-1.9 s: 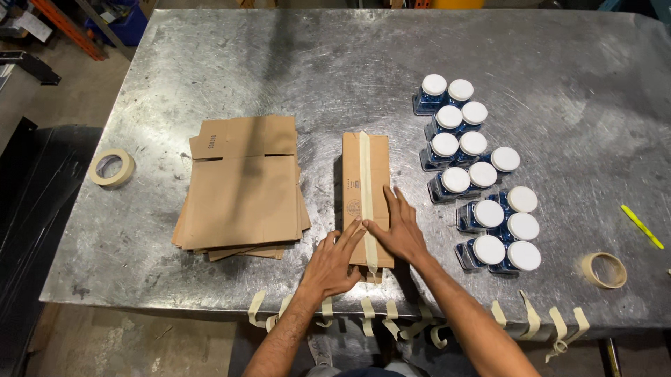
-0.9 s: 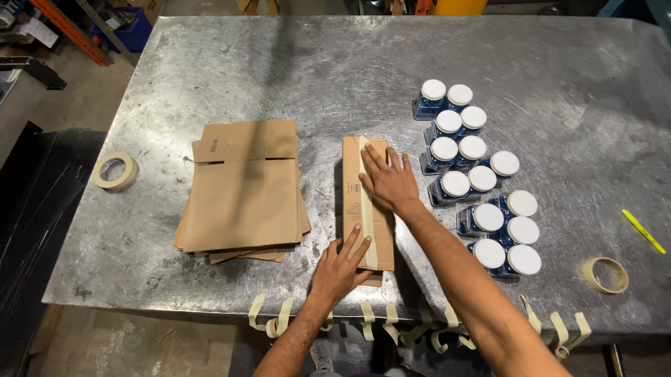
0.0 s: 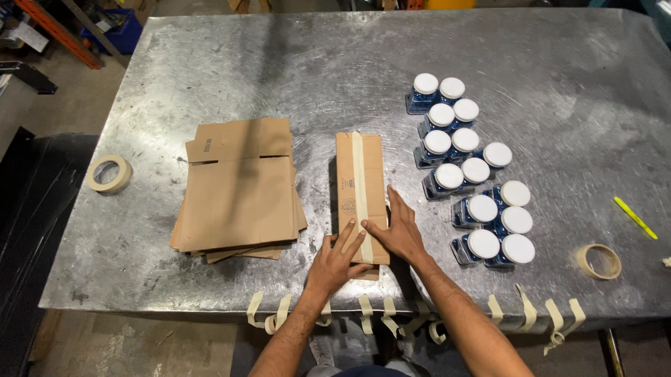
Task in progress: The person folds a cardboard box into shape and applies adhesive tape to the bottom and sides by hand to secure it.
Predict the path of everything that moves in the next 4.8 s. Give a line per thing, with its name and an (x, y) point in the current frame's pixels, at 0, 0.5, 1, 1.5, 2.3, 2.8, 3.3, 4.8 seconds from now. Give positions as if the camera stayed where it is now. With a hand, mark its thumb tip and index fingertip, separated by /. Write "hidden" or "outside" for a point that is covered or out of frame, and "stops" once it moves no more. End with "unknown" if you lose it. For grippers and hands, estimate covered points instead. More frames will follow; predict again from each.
long narrow cardboard box: (361, 201) (363, 201) (364, 195) (377, 168) (376, 201) (371, 212) (371, 213) (367, 217)
left hand: (370, 265)/(365, 234) (358, 267)/(359, 240) (358, 227)/(341, 208) (370, 229)/(343, 194) (349, 209)/(344, 182) (342, 227)/(347, 193) (368, 213)/(346, 199) (354, 228)/(342, 211)
right hand: (361, 221)/(388, 186) (363, 260)/(388, 213) (367, 233)/(389, 205) (386, 220)/(397, 185) (400, 218)/(398, 195) (396, 218)/(395, 195) (382, 222)/(397, 191) (391, 230)/(400, 218)

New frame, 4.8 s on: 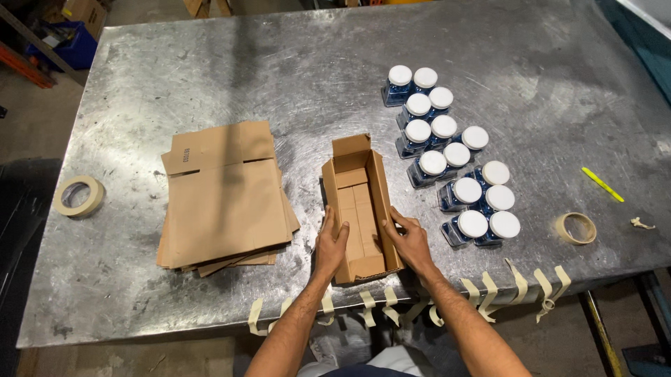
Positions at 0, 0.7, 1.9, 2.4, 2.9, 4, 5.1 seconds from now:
blue jar with white lid: (428, 168) (428, 168) (428, 168) (428, 168) (428, 168) (432, 164) (365, 200)
left hand: (347, 224)/(333, 209) (348, 222)/(335, 203) (351, 220)/(333, 199) (333, 202)/(325, 189) (348, 211)/(325, 185) (442, 180)/(432, 149) (373, 216)/(361, 187)

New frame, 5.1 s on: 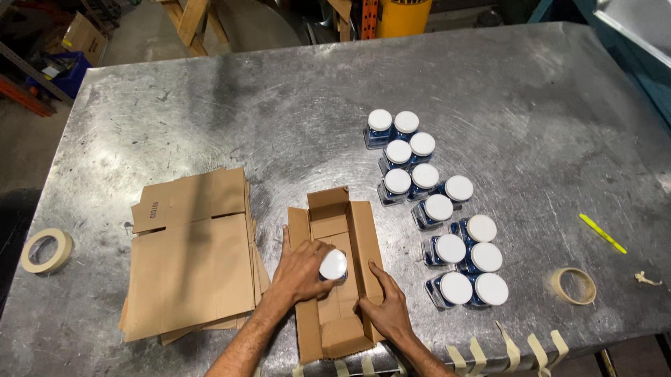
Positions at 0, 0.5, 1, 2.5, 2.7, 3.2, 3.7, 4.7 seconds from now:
left hand: (343, 283)/(332, 247) (321, 256)/(314, 229) (311, 246)/(308, 189) (301, 245)/(301, 220) (306, 256)/(302, 235) (327, 267)/(303, 245) (328, 253)/(303, 232) (327, 250)/(302, 231)
right hand: (364, 299)/(371, 261) (365, 294)/(374, 261) (371, 328)/(361, 289) (357, 308)/(345, 280) (346, 306)/(358, 269) (347, 302)/(358, 267) (339, 280)/(352, 248) (324, 314)/(355, 261)

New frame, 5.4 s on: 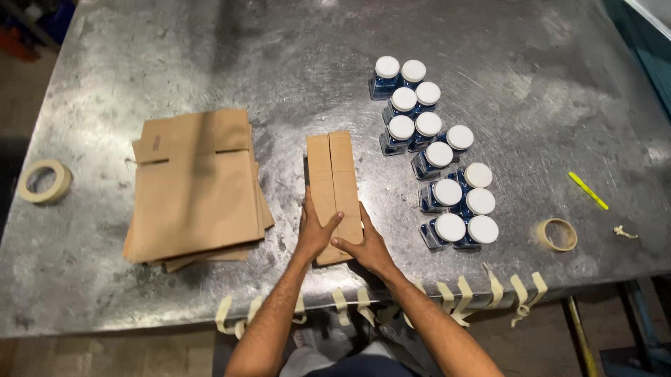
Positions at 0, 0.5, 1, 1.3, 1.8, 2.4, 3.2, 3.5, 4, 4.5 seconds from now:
left hand: (343, 214)/(307, 187) (342, 215)/(308, 190) (351, 228)/(310, 196) stops
right hand: (329, 240)/(359, 200) (330, 245)/(361, 214) (328, 248)/(355, 207) (333, 254)/(356, 202) (354, 223)/(346, 197) (351, 199)/(335, 178) (342, 196)/(334, 177) (344, 199)/(333, 180) (348, 214)/(335, 192) (354, 214)/(341, 189)

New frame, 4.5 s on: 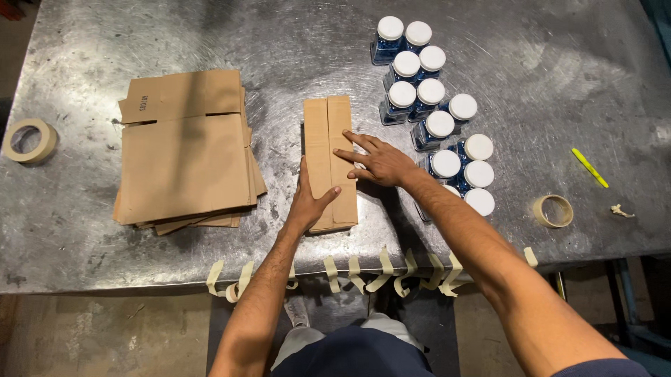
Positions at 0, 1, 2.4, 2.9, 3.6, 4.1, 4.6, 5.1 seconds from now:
left hand: (342, 188)/(305, 156) (341, 187)/(313, 154) (345, 190)/(329, 168) (348, 196)/(336, 174) (322, 205)/(323, 177) (300, 207)/(314, 188) (303, 212)/(321, 191) (310, 245)/(301, 226)
right hand: (347, 176)/(335, 151) (346, 170)/(335, 151) (345, 206)/(359, 187) (358, 222)/(366, 202) (332, 209)/(332, 182) (323, 208)/(330, 180) stops

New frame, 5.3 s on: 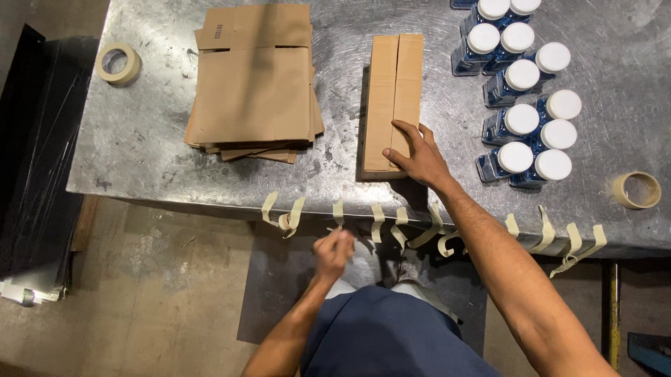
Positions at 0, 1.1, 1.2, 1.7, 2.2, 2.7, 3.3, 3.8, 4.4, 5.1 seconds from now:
long narrow cardboard box: (392, 107) (375, 108) (374, 107) (372, 107) (371, 107) (383, 105) (392, 103) stops
strip of masking tape: (268, 207) (280, 208) (281, 207) (265, 233) (246, 238) (256, 255) (345, 197) (362, 134) (373, 79) (370, 79)
left hand: (346, 232)/(349, 240) (286, 240)/(283, 227) (289, 238)/(287, 225) (250, 257)/(241, 255) (214, 276)/(212, 276) (258, 248)/(260, 243) (348, 168)/(351, 164) (388, 62)/(390, 57) (402, 33)/(399, 33) (410, 46)/(400, 30)
right hand: (384, 151)/(394, 120) (380, 151)/(388, 122) (379, 151)/(388, 121) (378, 151)/(385, 122) (374, 150)/(385, 121) (379, 148)/(391, 117) (384, 147)/(423, 113) (387, 144)/(403, 117) stops

